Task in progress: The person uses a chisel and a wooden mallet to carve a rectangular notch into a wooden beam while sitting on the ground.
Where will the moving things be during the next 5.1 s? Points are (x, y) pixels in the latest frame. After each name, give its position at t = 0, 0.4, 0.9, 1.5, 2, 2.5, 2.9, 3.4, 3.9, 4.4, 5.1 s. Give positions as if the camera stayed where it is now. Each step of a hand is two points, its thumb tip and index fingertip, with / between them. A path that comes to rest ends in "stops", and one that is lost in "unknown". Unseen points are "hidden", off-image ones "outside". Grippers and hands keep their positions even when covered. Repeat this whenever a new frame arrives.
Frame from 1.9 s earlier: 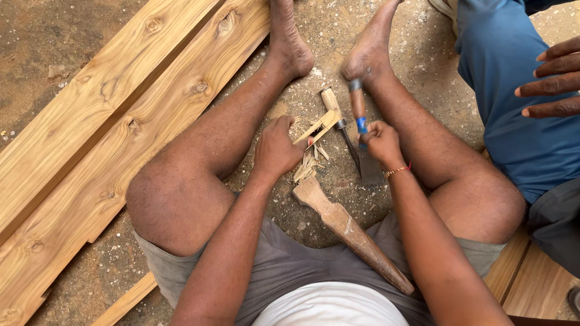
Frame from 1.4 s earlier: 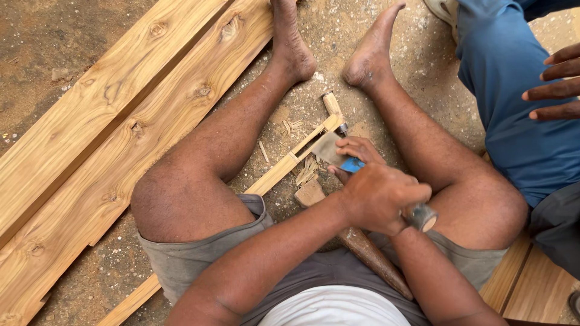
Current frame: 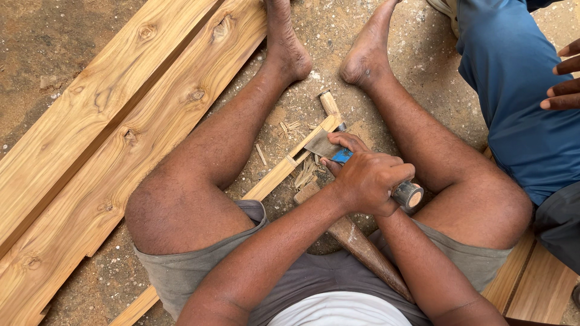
wide chisel with blue band and metal-ringed wooden handle: (359, 166) (357, 153) hidden hidden hidden hidden hidden hidden hidden hidden hidden
left hand: (404, 195)/(399, 180) (396, 165)/(390, 158) (364, 152)/(366, 117) (348, 139)/(349, 112) (349, 143)/(352, 105) (355, 137)/(356, 109) (353, 137)/(356, 111) (346, 145)/(346, 108) (349, 140)/(351, 107) (356, 138)/(359, 111) (356, 145)/(358, 123)
right hand: (321, 168)/(331, 140) (386, 119)/(373, 107) (325, 129)/(332, 116) (319, 107)/(317, 99) (309, 115)/(317, 107) (315, 104)/(323, 101) (302, 102)/(316, 99) (313, 109)/(311, 97) (311, 103)/(314, 96) (304, 116)/(309, 115) (311, 99)/(308, 95)

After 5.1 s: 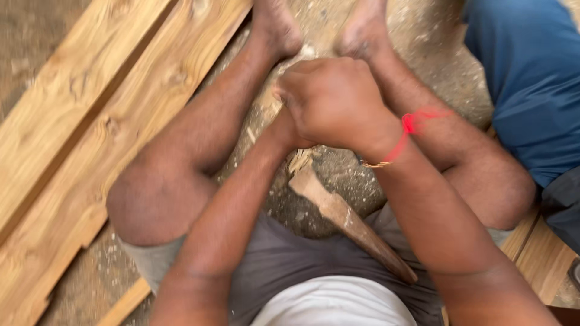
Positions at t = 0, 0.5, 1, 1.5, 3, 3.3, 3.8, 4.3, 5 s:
left hand: (351, 127)/(354, 103) (355, 136)/(360, 106) (342, 135)/(346, 95) (342, 126)/(345, 90) (339, 110)/(336, 91) (337, 119)/(339, 88) (337, 132)/(341, 104) (338, 127)/(338, 89) (337, 124)/(339, 101)
right hand: (298, 81)/(295, 76) (285, 98)/(286, 92) (290, 112)/(298, 106) (272, 119)/(282, 114) (293, 85)/(298, 82) (287, 88)/(296, 87) (306, 79)/(308, 77) (267, 103)/(279, 99) (284, 89)/(288, 84)

